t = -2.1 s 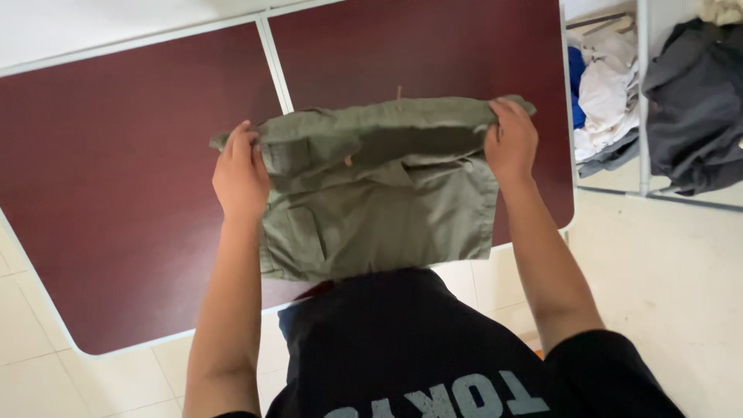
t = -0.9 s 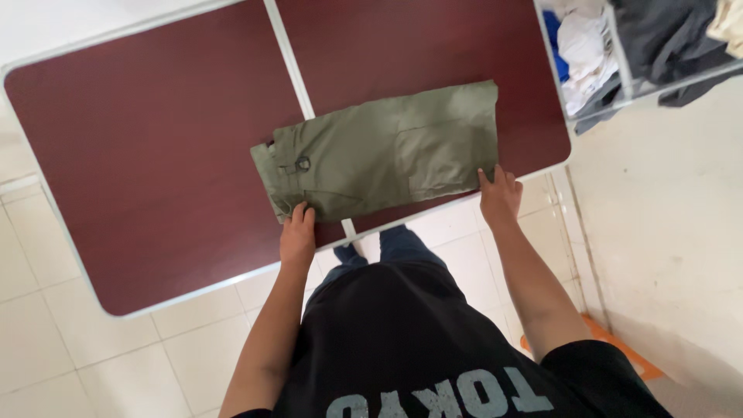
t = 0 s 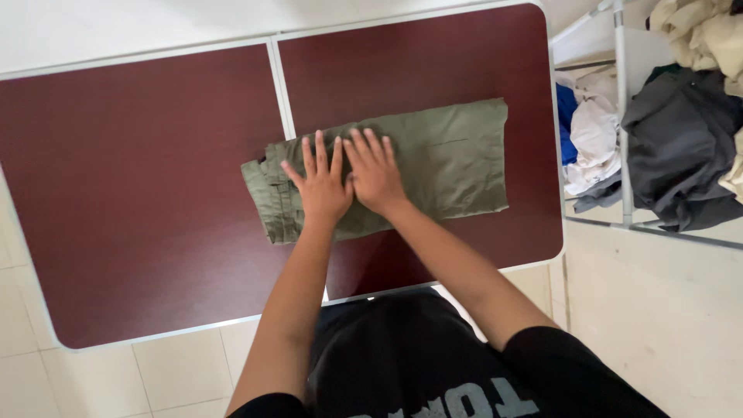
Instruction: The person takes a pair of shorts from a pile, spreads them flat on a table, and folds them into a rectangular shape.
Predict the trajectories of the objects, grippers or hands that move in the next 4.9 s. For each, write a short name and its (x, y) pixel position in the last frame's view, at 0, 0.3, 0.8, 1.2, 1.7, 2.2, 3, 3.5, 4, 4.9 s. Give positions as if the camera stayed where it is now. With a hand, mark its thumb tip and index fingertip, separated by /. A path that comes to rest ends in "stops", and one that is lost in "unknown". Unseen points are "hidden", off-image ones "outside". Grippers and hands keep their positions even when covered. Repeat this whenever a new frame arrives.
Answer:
olive green shorts: (383, 171) (383, 171) (383, 171) (383, 171) (383, 171) (372, 160) (333, 175) (336, 180) (334, 177) (379, 155)
left hand: (350, 174)/(336, 141) (343, 168)/(328, 137) (342, 166)/(328, 136) (343, 165)/(327, 134) (341, 162)/(327, 131) (398, 198)/(398, 160) (376, 150)/(365, 133) (351, 147)/(338, 144) (382, 180)/(369, 153) (339, 210)/(320, 202)
right hand: (355, 172)/(352, 141) (369, 153)/(370, 122) (428, 125)/(452, 100) (374, 178)/(369, 151) (493, 170)/(518, 153) (485, 183)/(488, 185) (381, 218)/(383, 205) (371, 241)/(368, 224) (399, 166)/(385, 145) (425, 191)/(442, 180)

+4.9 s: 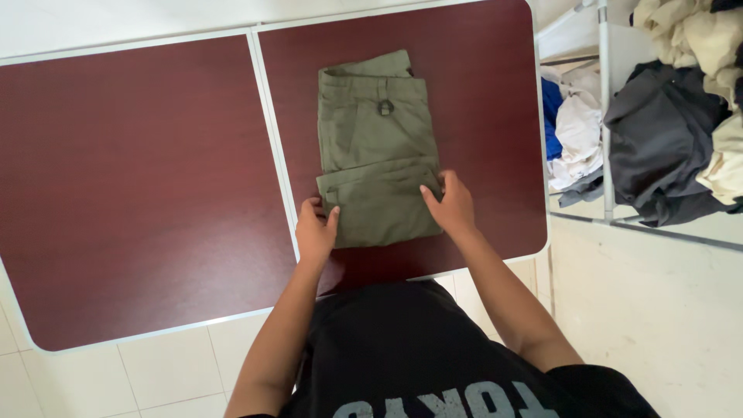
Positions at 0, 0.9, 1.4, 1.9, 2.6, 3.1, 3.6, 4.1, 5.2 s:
olive green shorts: (377, 154) (379, 153) (379, 153) (379, 152) (379, 135) (370, 120) stops
left hand: (338, 210)/(317, 202) (370, 210)/(362, 181) (366, 239)/(364, 212) (340, 237)/(345, 218) (321, 105)/(303, 101) (362, 126)/(352, 97) (365, 132)/(354, 103) stops
right hand: (423, 190)/(439, 179) (395, 204)/(403, 172) (408, 229)/(411, 197) (430, 230)/(422, 202) (434, 95)/(438, 95) (372, 128)/(375, 101) (383, 140)/(384, 117) (414, 180)/(431, 175) (433, 141)/(444, 120)

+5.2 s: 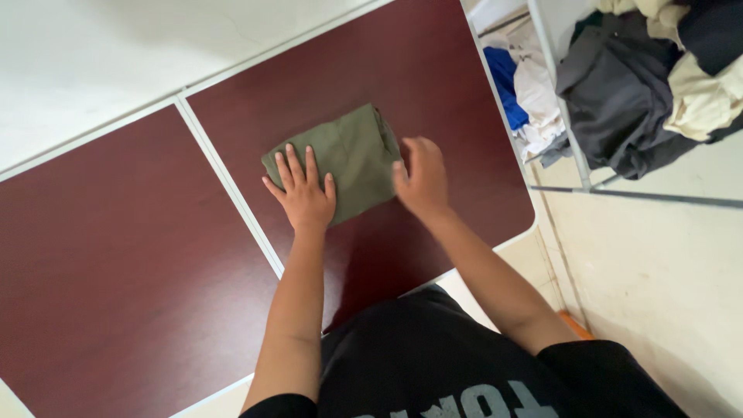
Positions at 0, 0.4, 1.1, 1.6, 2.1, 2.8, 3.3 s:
olive green shorts: (336, 164) (336, 164) (334, 154) (361, 212) (402, 237) (395, 289) (414, 275)
left hand: (329, 177)/(308, 149) (326, 174)/(306, 146) (304, 177)/(277, 176) (315, 237)/(320, 216) (323, 238)/(318, 227) (359, 289)/(366, 262) (389, 287)/(382, 244)
right hand: (398, 166)/(404, 144) (343, 157)/(343, 123) (373, 140)/(396, 125) (412, 200)/(397, 198) (435, 252)/(421, 220) (459, 289)/(455, 268) (444, 296)/(448, 259)

